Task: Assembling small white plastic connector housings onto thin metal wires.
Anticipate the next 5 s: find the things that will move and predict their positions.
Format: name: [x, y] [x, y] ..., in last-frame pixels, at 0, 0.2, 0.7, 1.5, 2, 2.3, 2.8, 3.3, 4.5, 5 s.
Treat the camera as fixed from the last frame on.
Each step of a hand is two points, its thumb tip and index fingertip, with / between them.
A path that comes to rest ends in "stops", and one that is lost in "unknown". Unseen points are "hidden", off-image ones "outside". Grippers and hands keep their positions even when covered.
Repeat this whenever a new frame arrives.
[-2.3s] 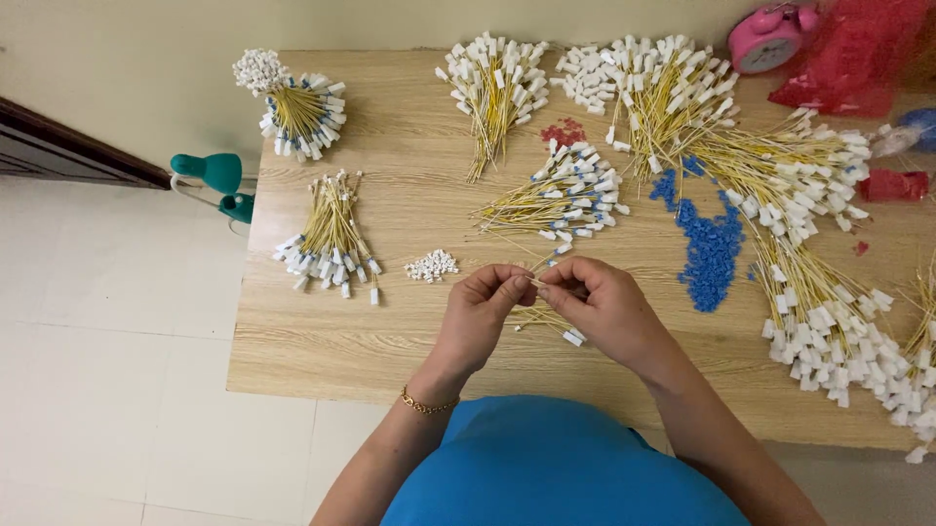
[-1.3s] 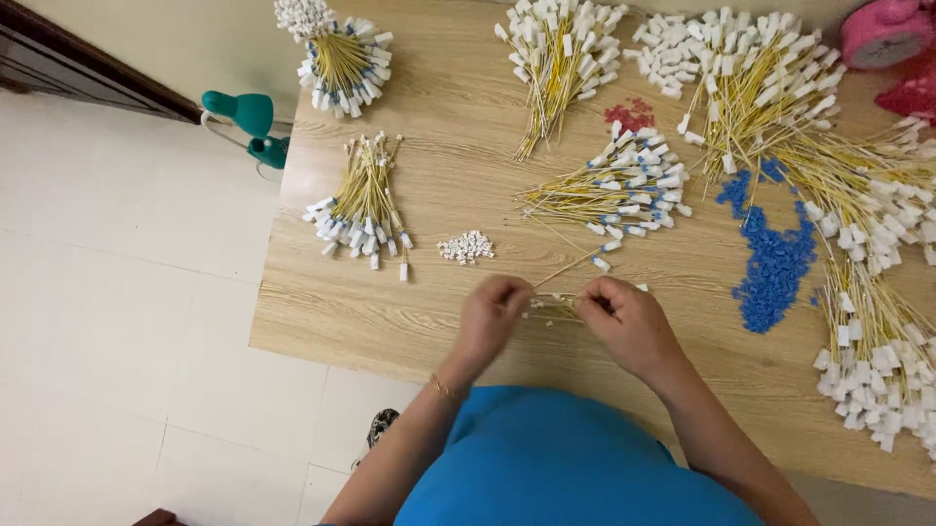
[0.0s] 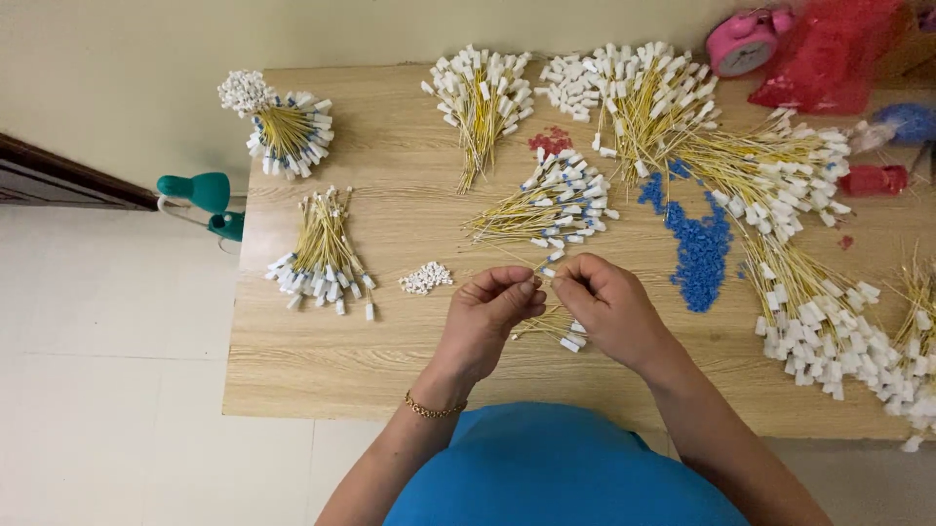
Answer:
yellow wire with white and blue plug: [573, 289] [571, 289] [575, 291] [576, 292] [574, 293] [574, 294] [566, 297] [557, 299] [557, 301] [562, 310]
small white connector housing: [535, 279] [534, 279] [536, 283] [536, 285] [537, 288] [538, 289] [535, 293] [527, 304] [526, 292] [525, 287]
left hand: [522, 287]/[526, 274] [521, 289]/[528, 275] [524, 289]/[530, 277] [523, 289]/[531, 277] [525, 294]/[533, 283] [527, 294]/[534, 284] [527, 296]/[534, 293] [519, 306]/[525, 298] [522, 293]/[525, 289] [516, 290]/[520, 284]
right hand: [558, 285]/[561, 291] [554, 287]/[557, 291] [554, 290]/[558, 290] [556, 288]/[563, 287] [552, 292]/[561, 291] [551, 292]/[556, 295] [544, 298]/[546, 303] [538, 306]/[539, 312] [533, 292]/[536, 297] [548, 290]/[546, 292]

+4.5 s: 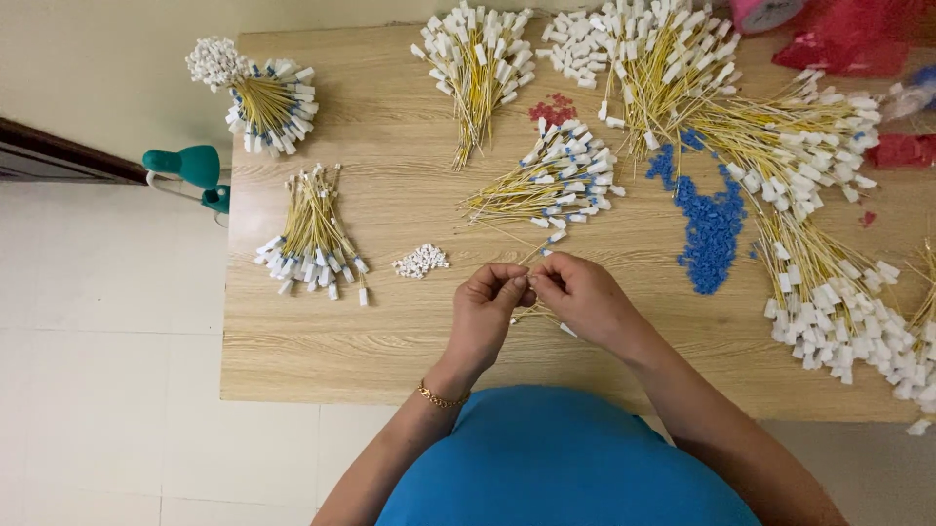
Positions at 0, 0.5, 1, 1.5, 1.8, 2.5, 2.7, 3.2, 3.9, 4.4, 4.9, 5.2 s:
yellow wire with white and blue plug: [559, 286] [564, 297] [563, 297] [559, 293] [538, 291] hidden hidden hidden hidden hidden hidden hidden
yellow wire with white and blue plug: [529, 257] [529, 257] [529, 257] [529, 257] [529, 257] [534, 264] [554, 267] [569, 284] [568, 284] [566, 288] [550, 297] [565, 294]
small white connector housing: [526, 276] [525, 273] [528, 274] [527, 289] [491, 299] hidden hidden hidden hidden hidden hidden hidden
left hand: [522, 277]/[525, 274] [515, 276]/[520, 269] [516, 279]/[522, 269] [520, 288]/[524, 286] [516, 320]/[519, 316] [541, 268]/[533, 247] [544, 270]/[549, 269] [545, 282]/[549, 280] [526, 270]/[534, 269] [529, 275]/[532, 274] [529, 293]/[532, 292] [476, 285]/[473, 277]
right hand: [534, 279]/[536, 283] [549, 278]/[547, 278] [544, 285]/[544, 285] [533, 294]/[536, 293] [530, 315]/[538, 316] [557, 260]/[554, 244] [589, 261]/[588, 247] [559, 282]/[562, 269] [559, 276]/[560, 275] [557, 276]/[556, 277] [553, 295]/[554, 298] [549, 294]/[552, 297]

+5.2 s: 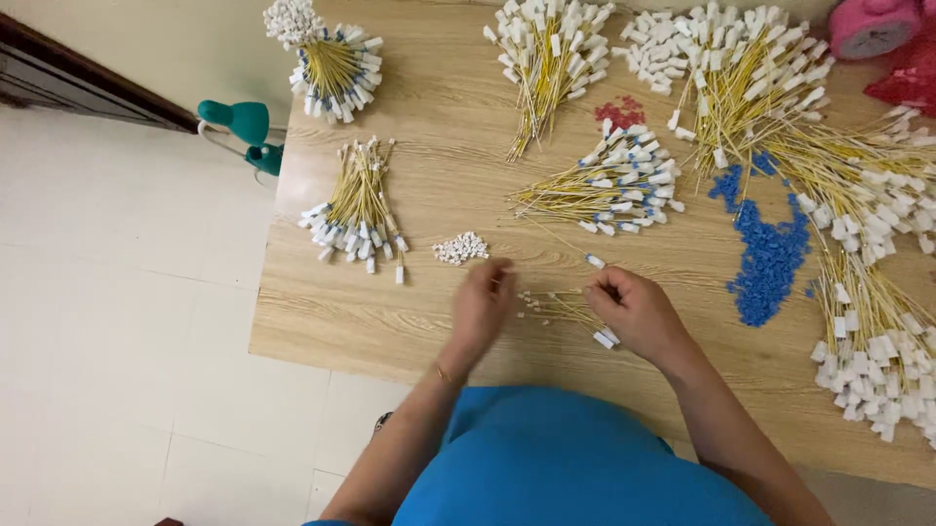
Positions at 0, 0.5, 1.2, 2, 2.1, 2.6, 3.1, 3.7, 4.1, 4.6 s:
yellow wire with white and blue plug: [614, 297] [622, 290] [625, 288] [629, 292] [629, 292] [627, 291] [623, 294] [593, 291] hidden hidden
yellow wire with white and blue plug: [563, 241] [563, 241] [563, 241] [563, 241] [563, 241] [563, 241] [563, 241] [563, 241] [567, 242] [594, 275]
small white connector housing: hidden hidden [580, 279] [585, 281] [586, 282] [580, 279] [582, 283] [562, 296] [529, 291] hidden
left hand: [512, 275]/[509, 267] [485, 257]/[484, 254] [569, 283]/[579, 275] [569, 284]/[583, 278] [569, 283]/[580, 277] [563, 279]/[578, 270] [569, 283]/[581, 276] [557, 297]/[564, 295] [546, 291]/[545, 280] [585, 278]/[584, 280]
right hand: [588, 294]/[591, 298] [598, 288]/[602, 296] [605, 285]/[609, 292] [602, 289]/[607, 292] [604, 289]/[609, 291] [607, 292]/[612, 292] [601, 294]/[610, 295] [581, 293]/[586, 295] [586, 272]/[597, 258] [616, 287]/[625, 275]

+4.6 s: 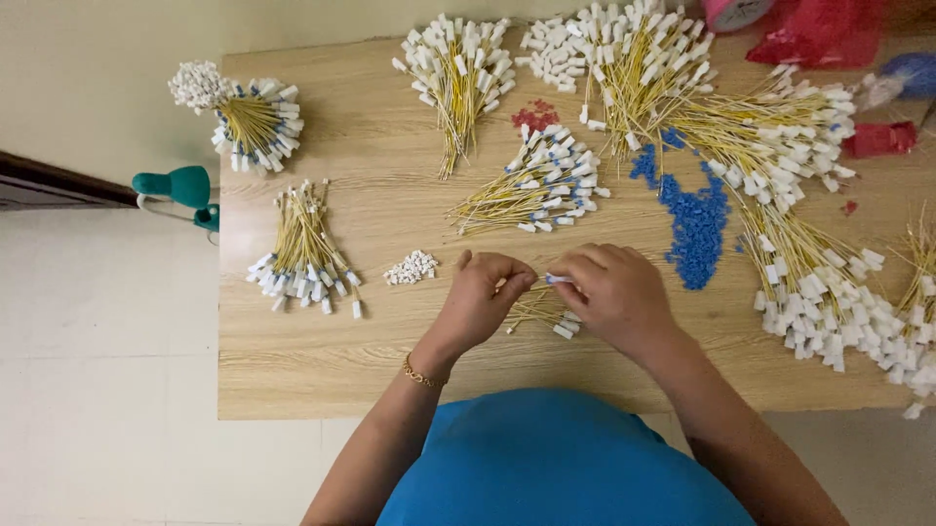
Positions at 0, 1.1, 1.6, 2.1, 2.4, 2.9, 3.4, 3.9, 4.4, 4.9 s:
yellow wire with white and blue plug: [526, 275] [543, 283] [544, 284] [537, 291] [534, 295] [556, 288] [569, 281] [568, 295] stops
small white connector housing: hidden hidden hidden hidden hidden hidden [487, 270] [527, 280] stops
left hand: [528, 278]/[529, 280] [510, 274]/[519, 271] [512, 277]/[516, 271] [514, 284]/[517, 283] [517, 295]/[522, 299] [439, 271]/[436, 261] [480, 268]/[484, 263] [518, 288]/[524, 275] stops
right hand: [556, 283]/[562, 269] [548, 277]/[554, 277] [550, 280]/[549, 282] [544, 288]/[548, 291] [532, 295]/[534, 292] [540, 290]/[545, 291] [546, 280]/[549, 281] [549, 283]/[554, 285] [546, 289]/[550, 289] [541, 287]/[545, 288]

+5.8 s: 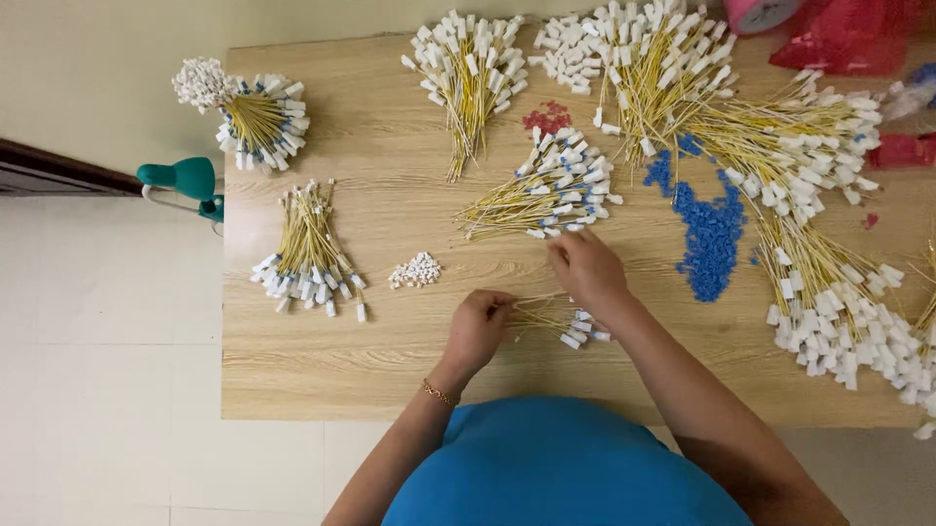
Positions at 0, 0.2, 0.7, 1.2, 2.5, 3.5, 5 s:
yellow wire with white and blue plug: hidden [509, 234] [518, 254] [582, 274] [569, 298] [571, 298] [593, 296]
left hand: [506, 307]/[509, 300] [499, 306]/[501, 292] [526, 274]/[516, 243] [516, 293]/[521, 294] [525, 296]/[528, 294] [522, 295]/[532, 293] [473, 258]/[463, 259]
right hand: [547, 258]/[554, 256] [533, 248]/[537, 233] [551, 265]/[559, 253] [651, 269]/[661, 259] [556, 299]/[556, 299] [554, 296]/[554, 297] [566, 297]/[567, 300]

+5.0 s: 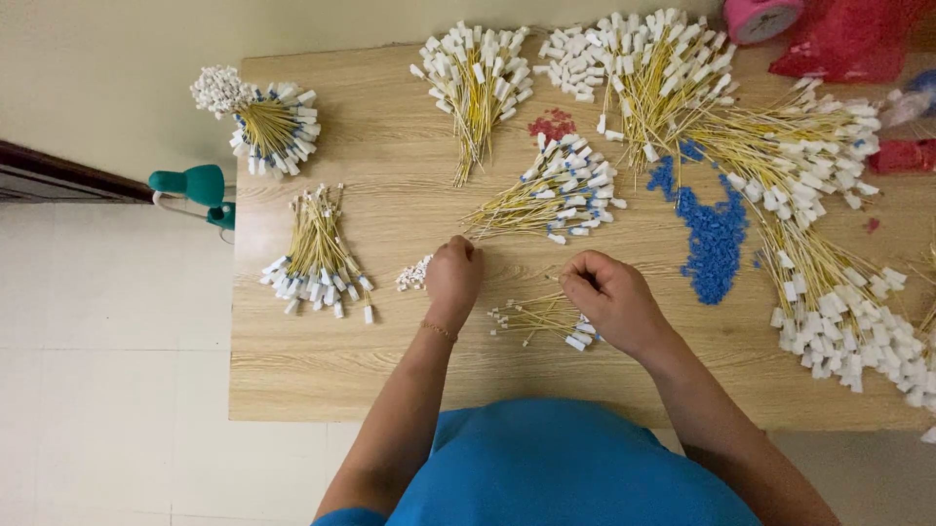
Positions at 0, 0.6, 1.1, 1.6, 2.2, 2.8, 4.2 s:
yellow wire with white and blue plug: [592, 282] [583, 288] [581, 290] [577, 292] [577, 293] [583, 289] [570, 287]
left hand: [476, 251]/[466, 251] [521, 286]/[530, 274] [526, 287]/[535, 285] [525, 285]/[535, 284] [525, 286]/[538, 283] [514, 281]/[525, 265] [525, 279]/[534, 274]
right hand: [566, 283]/[567, 287] [558, 289]/[564, 291] [558, 293]/[561, 292] [557, 291]/[559, 291] [557, 290]/[560, 289] [561, 291]/[566, 290] [546, 282]/[550, 286]

